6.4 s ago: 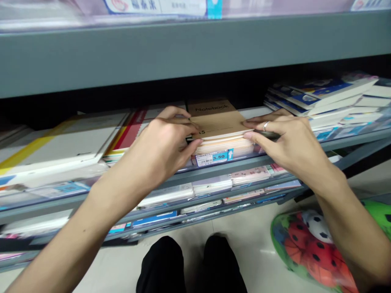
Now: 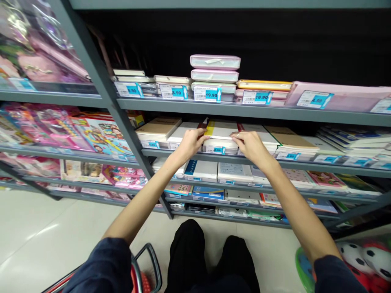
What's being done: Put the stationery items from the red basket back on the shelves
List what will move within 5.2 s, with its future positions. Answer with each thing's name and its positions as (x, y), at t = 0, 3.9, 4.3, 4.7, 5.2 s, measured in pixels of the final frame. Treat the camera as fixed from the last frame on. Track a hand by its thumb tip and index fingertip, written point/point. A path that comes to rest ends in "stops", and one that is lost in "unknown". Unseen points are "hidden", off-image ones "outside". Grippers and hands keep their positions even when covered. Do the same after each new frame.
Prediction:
green spiral notebook with bear pattern: hidden hidden outside (165, 290) outside
right hand: (233, 138)/(227, 139) (169, 157)/(157, 147) (165, 291)/(161, 284) (192, 291)/(192, 269) (290, 282)/(267, 267)

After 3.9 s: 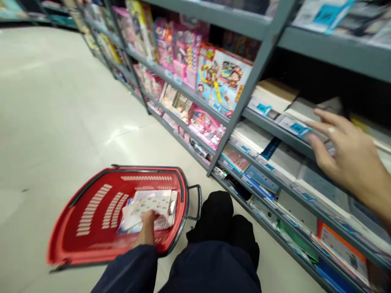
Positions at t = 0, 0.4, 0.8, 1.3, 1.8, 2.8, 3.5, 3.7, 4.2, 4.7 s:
green spiral notebook with bear pattern: hidden (135, 211) (228, 242) outside outside outside outside outside outside outside
right hand: (307, 139)/(298, 118) (218, 239)/(213, 229) (252, 268)/(246, 245) outside outside outside outside outside outside outside

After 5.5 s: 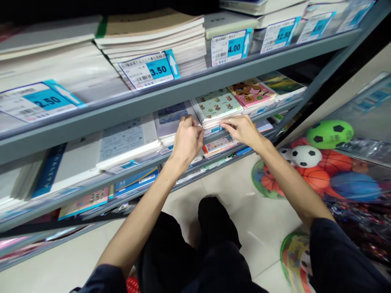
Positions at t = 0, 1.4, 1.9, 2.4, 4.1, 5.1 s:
white notebook with landscape painting: hidden hidden outside outside outside (172, 287)
right hand: (221, 125)/(217, 126) (200, 243)/(206, 231) (191, 240)/(194, 234) outside outside/(160, 281) outside

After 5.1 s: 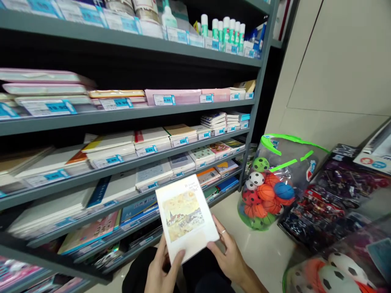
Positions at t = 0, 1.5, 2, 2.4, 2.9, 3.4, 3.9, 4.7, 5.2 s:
white notebook with landscape painting: (186, 216) (137, 215) (124, 210) (120, 170) hidden hidden hidden hidden hidden
left hand: (180, 248)/(168, 228) (120, 265)/(106, 233) (100, 259)/(104, 222) unknown
right hand: (210, 240)/(211, 215) (162, 228)/(170, 206) unknown

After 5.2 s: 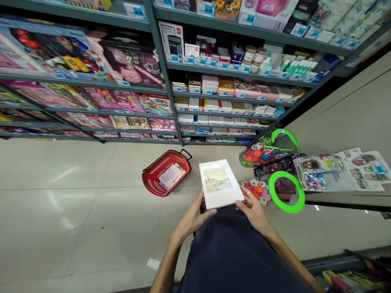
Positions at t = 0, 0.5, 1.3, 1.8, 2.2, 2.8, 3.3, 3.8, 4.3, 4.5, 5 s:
white notebook with landscape painting: (220, 184) (243, 157) (266, 131) (243, 121) (220, 139) (220, 153) (223, 154) (227, 152) (235, 147) (240, 144) (232, 133)
left hand: (217, 210)/(209, 185) (247, 183)/(226, 164) (275, 145)/(253, 135) (241, 125)/(233, 123) (219, 142)/(213, 143) (219, 157)/(213, 160) (223, 160)/(214, 163) (227, 158)/(218, 159) (235, 151)/(227, 152) (239, 148)/(232, 147) (231, 135)/(226, 135)
right hand: (235, 200)/(237, 185) (262, 175)/(256, 166) (282, 147)/(274, 142) (252, 132)/(253, 134) (231, 145)/(232, 146) (230, 157)/(231, 158) (234, 157)/(234, 158) (238, 155)/(237, 157) (244, 153)/(243, 154) (248, 151)/(248, 151) (236, 141)/(238, 137)

